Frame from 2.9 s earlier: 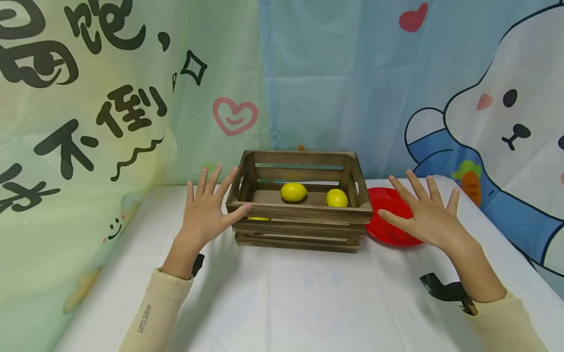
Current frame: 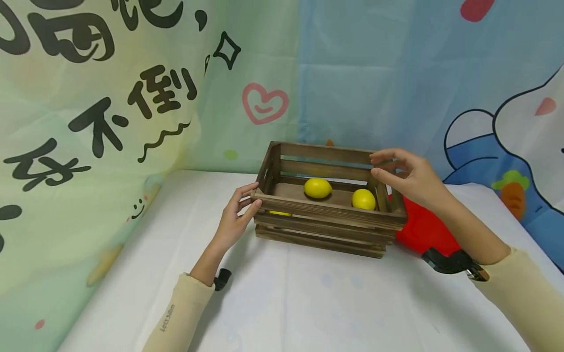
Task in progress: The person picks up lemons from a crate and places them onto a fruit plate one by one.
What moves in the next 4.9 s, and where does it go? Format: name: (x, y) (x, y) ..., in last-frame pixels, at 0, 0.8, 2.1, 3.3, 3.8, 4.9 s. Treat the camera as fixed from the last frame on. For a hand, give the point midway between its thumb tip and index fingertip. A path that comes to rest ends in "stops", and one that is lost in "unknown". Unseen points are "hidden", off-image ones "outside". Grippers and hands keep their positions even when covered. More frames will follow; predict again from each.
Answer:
right hand: (379, 165) (365, 147) (331, 152) (302, 172) (298, 189) (288, 207)

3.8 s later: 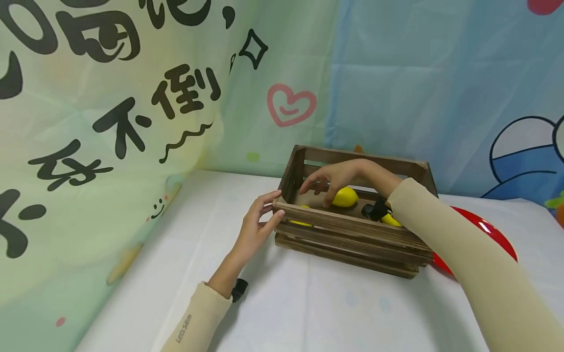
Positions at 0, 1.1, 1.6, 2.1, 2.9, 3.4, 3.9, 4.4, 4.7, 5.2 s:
yellow lemon: (301, 217) (301, 217) (306, 223) (311, 223) (319, 215) (318, 198) (316, 188) (326, 172) (340, 168) (364, 159)
right hand: (321, 197) (309, 216) (308, 219) (314, 221) (323, 218) (321, 202) (320, 191) (327, 173) (340, 169) (362, 161)

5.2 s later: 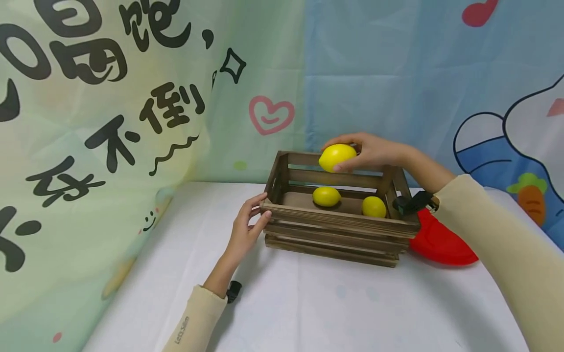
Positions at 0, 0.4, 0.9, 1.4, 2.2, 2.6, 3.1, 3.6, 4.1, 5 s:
yellow lemon: (337, 158) (347, 152) (371, 151) (401, 164) (442, 182) (443, 195) (446, 207) (444, 213) (440, 215) (436, 211)
right hand: (337, 160) (347, 154) (369, 152) (400, 167) (439, 180) (442, 192) (444, 201) (443, 206) stops

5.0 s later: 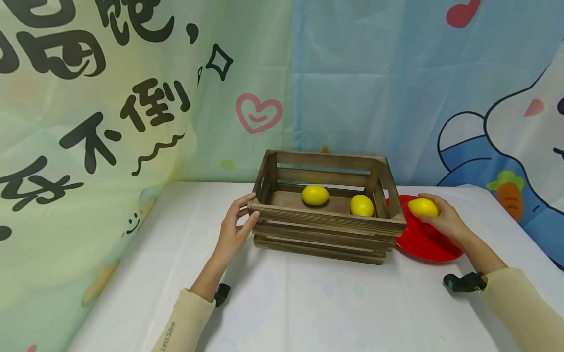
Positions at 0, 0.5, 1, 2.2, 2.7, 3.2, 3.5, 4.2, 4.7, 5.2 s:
right hand: (426, 204) (427, 201) (427, 197) (423, 173) (418, 163) (410, 150) (402, 145) (378, 131) (355, 124) (338, 129)

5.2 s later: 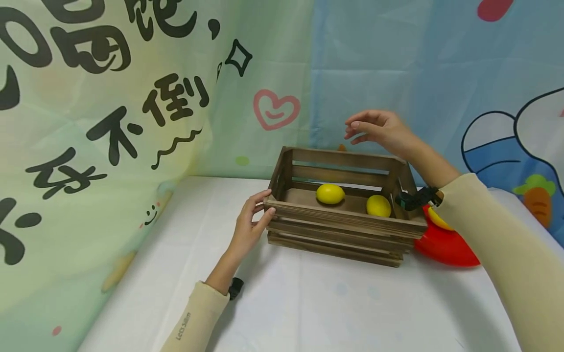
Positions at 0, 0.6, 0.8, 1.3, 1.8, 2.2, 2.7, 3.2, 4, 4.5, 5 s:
yellow lemon: (330, 194) (330, 194) (330, 194) (330, 194) (330, 194) (330, 198) (334, 199) (339, 204) (326, 190) (327, 186) (333, 180)
right hand: (357, 128) (335, 159) (332, 167) (334, 181) (338, 190) (334, 194) (334, 198) (338, 204) (329, 191) (330, 188) (333, 180)

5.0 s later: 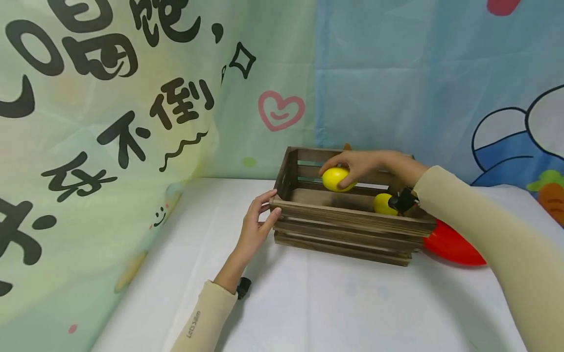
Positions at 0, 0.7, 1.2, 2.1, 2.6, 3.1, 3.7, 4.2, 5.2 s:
yellow lemon: (337, 179) (378, 157) (420, 153) (479, 201) (485, 213) (480, 220) (475, 221) stops
right hand: (338, 180) (376, 159) (416, 154) (472, 197) (481, 207) (476, 215) (475, 210) (479, 191) (427, 169)

